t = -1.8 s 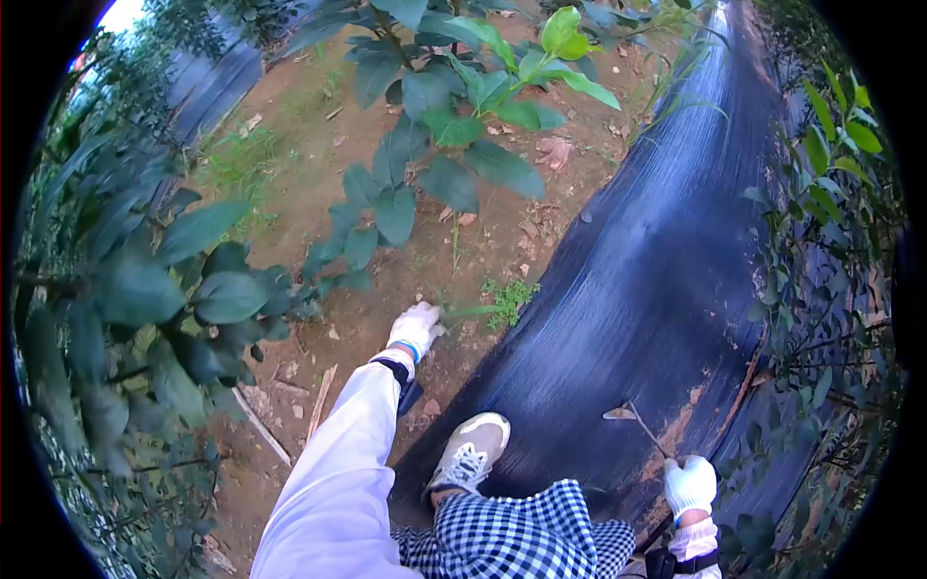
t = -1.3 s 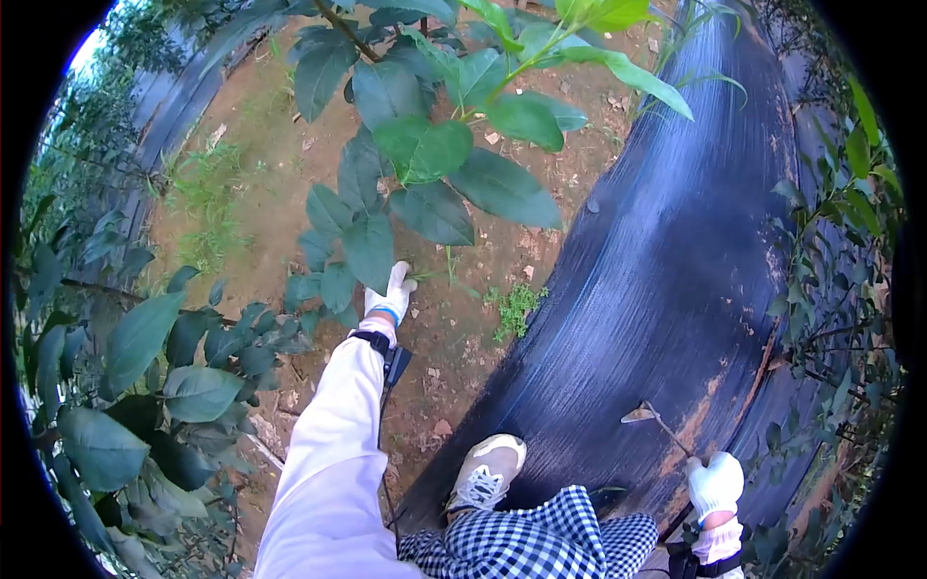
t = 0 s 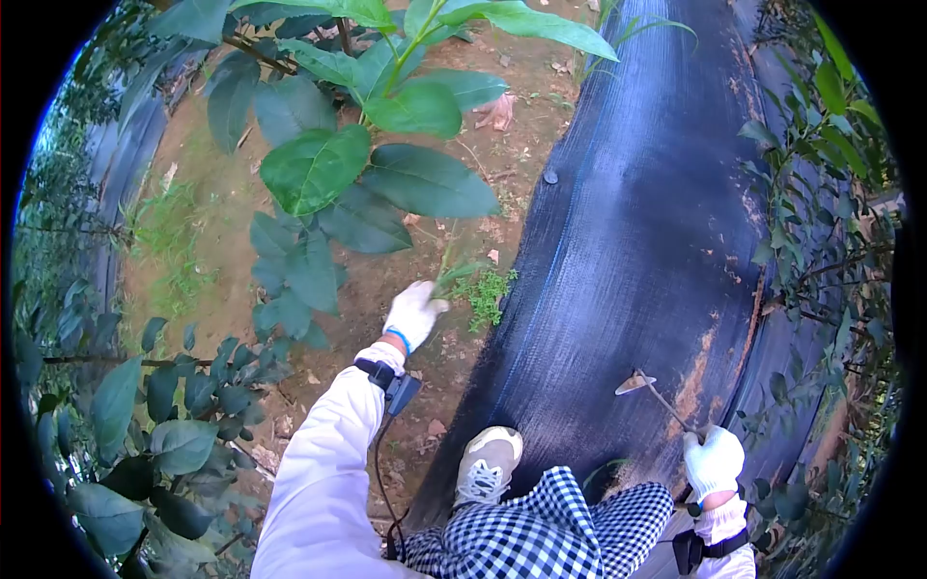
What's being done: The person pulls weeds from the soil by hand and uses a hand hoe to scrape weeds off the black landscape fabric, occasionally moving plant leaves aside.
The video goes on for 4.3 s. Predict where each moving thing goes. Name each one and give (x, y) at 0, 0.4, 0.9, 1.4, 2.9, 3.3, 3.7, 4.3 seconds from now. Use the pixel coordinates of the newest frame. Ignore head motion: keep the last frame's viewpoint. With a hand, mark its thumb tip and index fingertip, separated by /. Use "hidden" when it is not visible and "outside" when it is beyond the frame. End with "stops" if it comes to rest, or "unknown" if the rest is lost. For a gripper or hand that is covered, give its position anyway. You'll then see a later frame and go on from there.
metal hand hoe: (666, 405) (668, 405) (604, 344) (534, 327) (577, 328) (669, 320) (676, 306) (735, 293)
bunch of small leafy weeds: (485, 294) (505, 283) (499, 268) (498, 268) (454, 256) (481, 206) (528, 210) (476, 185)
left hand: (446, 310)/(440, 294) (488, 306)/(489, 286) (490, 289)/(484, 276) (492, 295)/(484, 286) (460, 286)/(451, 273) (476, 230)/(465, 210) (508, 196)/(508, 185) (501, 191)/(488, 189)
right hand: (695, 435)/(703, 439) (696, 434)/(702, 440) (624, 416)/(634, 406) (553, 387)/(565, 384) (587, 402)/(599, 391) (678, 380)/(683, 377) (689, 363)/(695, 361) (755, 360)/(754, 356)

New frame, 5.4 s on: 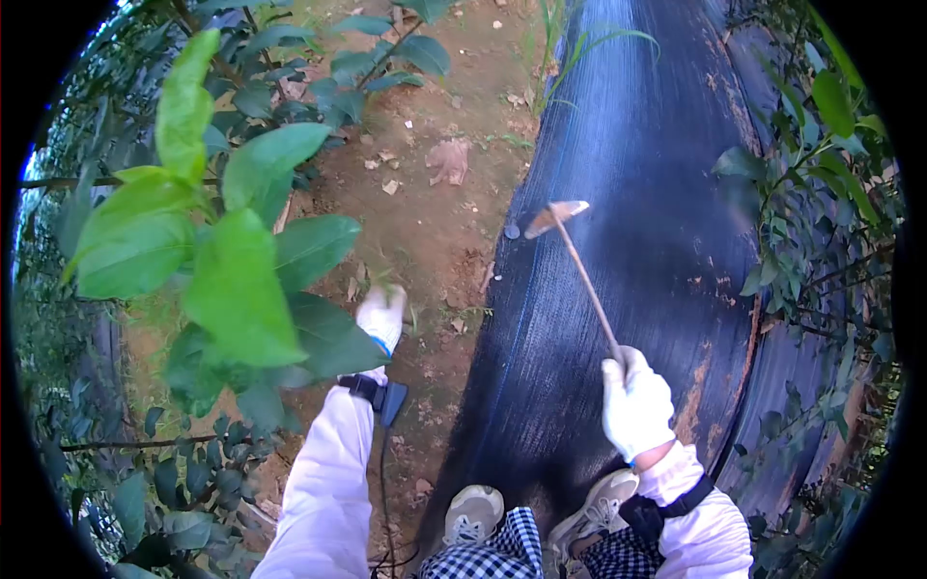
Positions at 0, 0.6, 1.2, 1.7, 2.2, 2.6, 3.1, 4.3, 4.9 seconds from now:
metal hand hoe: (588, 287) (665, 293) (668, 297) (693, 285) (799, 220) (800, 213) (800, 201) (810, 216) (811, 221)
bunch of small leafy weeds: (382, 287) (631, 341) stops
left hand: (406, 292)/(398, 293) (414, 268)/(400, 255) (339, 252)/(331, 249) (499, 315)/(500, 282) (477, 253)/(458, 231) (491, 199)/(474, 188) (487, 148)/(479, 148) (419, 125)/(410, 118) (411, 134)/(404, 126)
right hand: (611, 365)/(619, 353) (686, 375)/(691, 366) (688, 373)/(694, 365) (718, 339)/(720, 337) (808, 270)/(803, 274) (811, 266)/(803, 269) (814, 250)/(813, 265) (820, 223)/(826, 239) (817, 227)/(819, 240)

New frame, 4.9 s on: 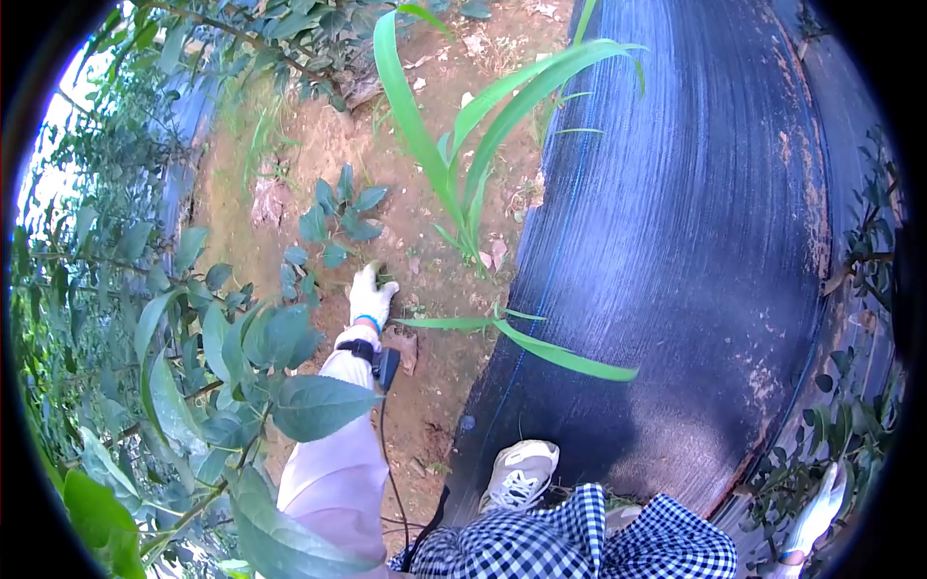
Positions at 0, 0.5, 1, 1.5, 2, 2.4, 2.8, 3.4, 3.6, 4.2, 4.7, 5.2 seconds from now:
metal hand hoe: (843, 441) (844, 444) (842, 451) (839, 436) (843, 432) (841, 437) (842, 443) (843, 443) (844, 444) (843, 440) (842, 450) (856, 388)
tall long-bladed grass weed: (461, 210) (461, 210) (444, 209) (454, 175) (437, 228) (493, 231) (569, 199) (654, 266) (702, 284) stops
left hand: (383, 280)/(375, 268) (421, 256)/(412, 241) (455, 275)/(455, 256) (501, 273)/(504, 285) (439, 281)/(424, 284) (451, 283)/(444, 287) (476, 259)/(460, 249) (586, 336)/(571, 309) (560, 347)/(549, 315) (431, 279)/(422, 272) (491, 300)/(489, 286) (618, 305)/(603, 270)
right hand: (837, 468)/(839, 463) (839, 463)/(842, 461) (837, 464)/(841, 460) (831, 458)/(836, 451) (835, 452)/(841, 444) (835, 454)/(840, 446) (835, 457)/(840, 451) (837, 460)/(841, 452) (837, 460)/(841, 453) (837, 458)/(841, 450) (836, 461)/(840, 455) (838, 450)/(837, 441)

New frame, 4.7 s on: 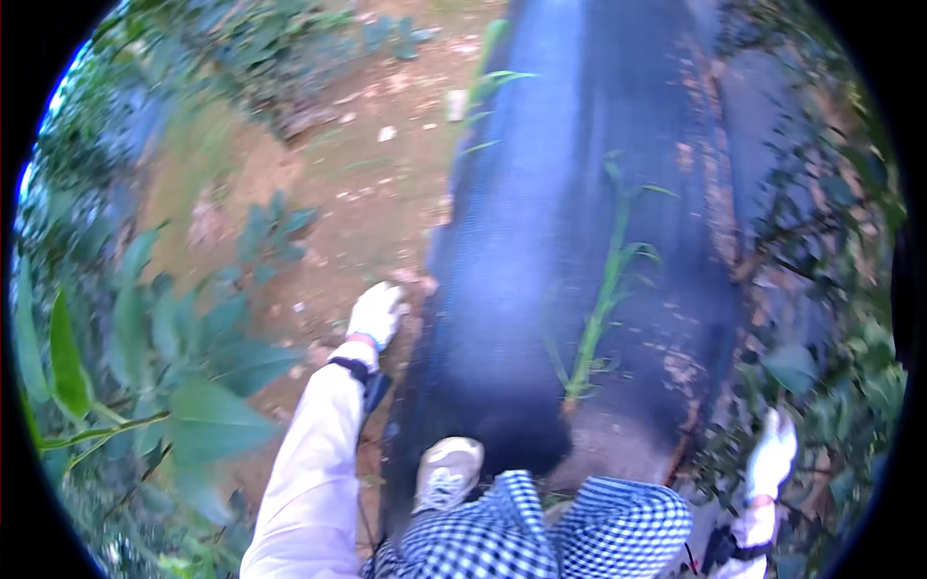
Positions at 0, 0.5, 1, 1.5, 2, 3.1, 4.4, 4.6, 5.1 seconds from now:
metal hand hoe: (779, 402) (778, 343) hidden hidden hidden hidden (555, 112) (545, 101) (537, 108)
left hand: (403, 308)/(401, 296) (506, 289)/(492, 263) unknown

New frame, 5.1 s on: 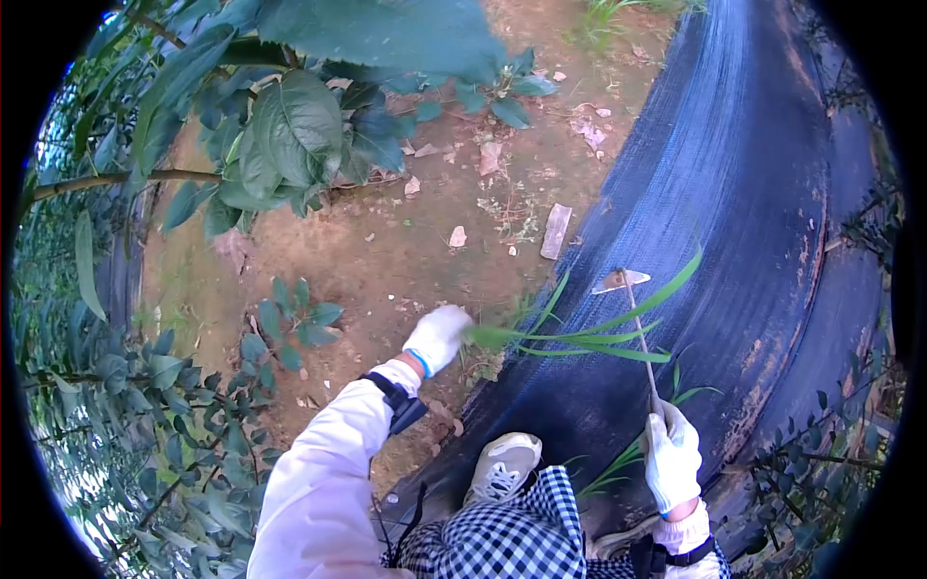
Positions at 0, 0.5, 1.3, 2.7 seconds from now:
metal hand hoe: (642, 339) (644, 344) (641, 342) (757, 300)
bunch of long grass weeds: (565, 336) (562, 329) (497, 268) (671, 381)
left hand: (464, 331)/(463, 321) (476, 361)/(479, 341) (498, 315)/(497, 309) (589, 369)/(608, 334)
right hand: (656, 418)/(651, 406) (654, 418)/(650, 404) (654, 417)/(650, 403) (734, 399)/(727, 379)

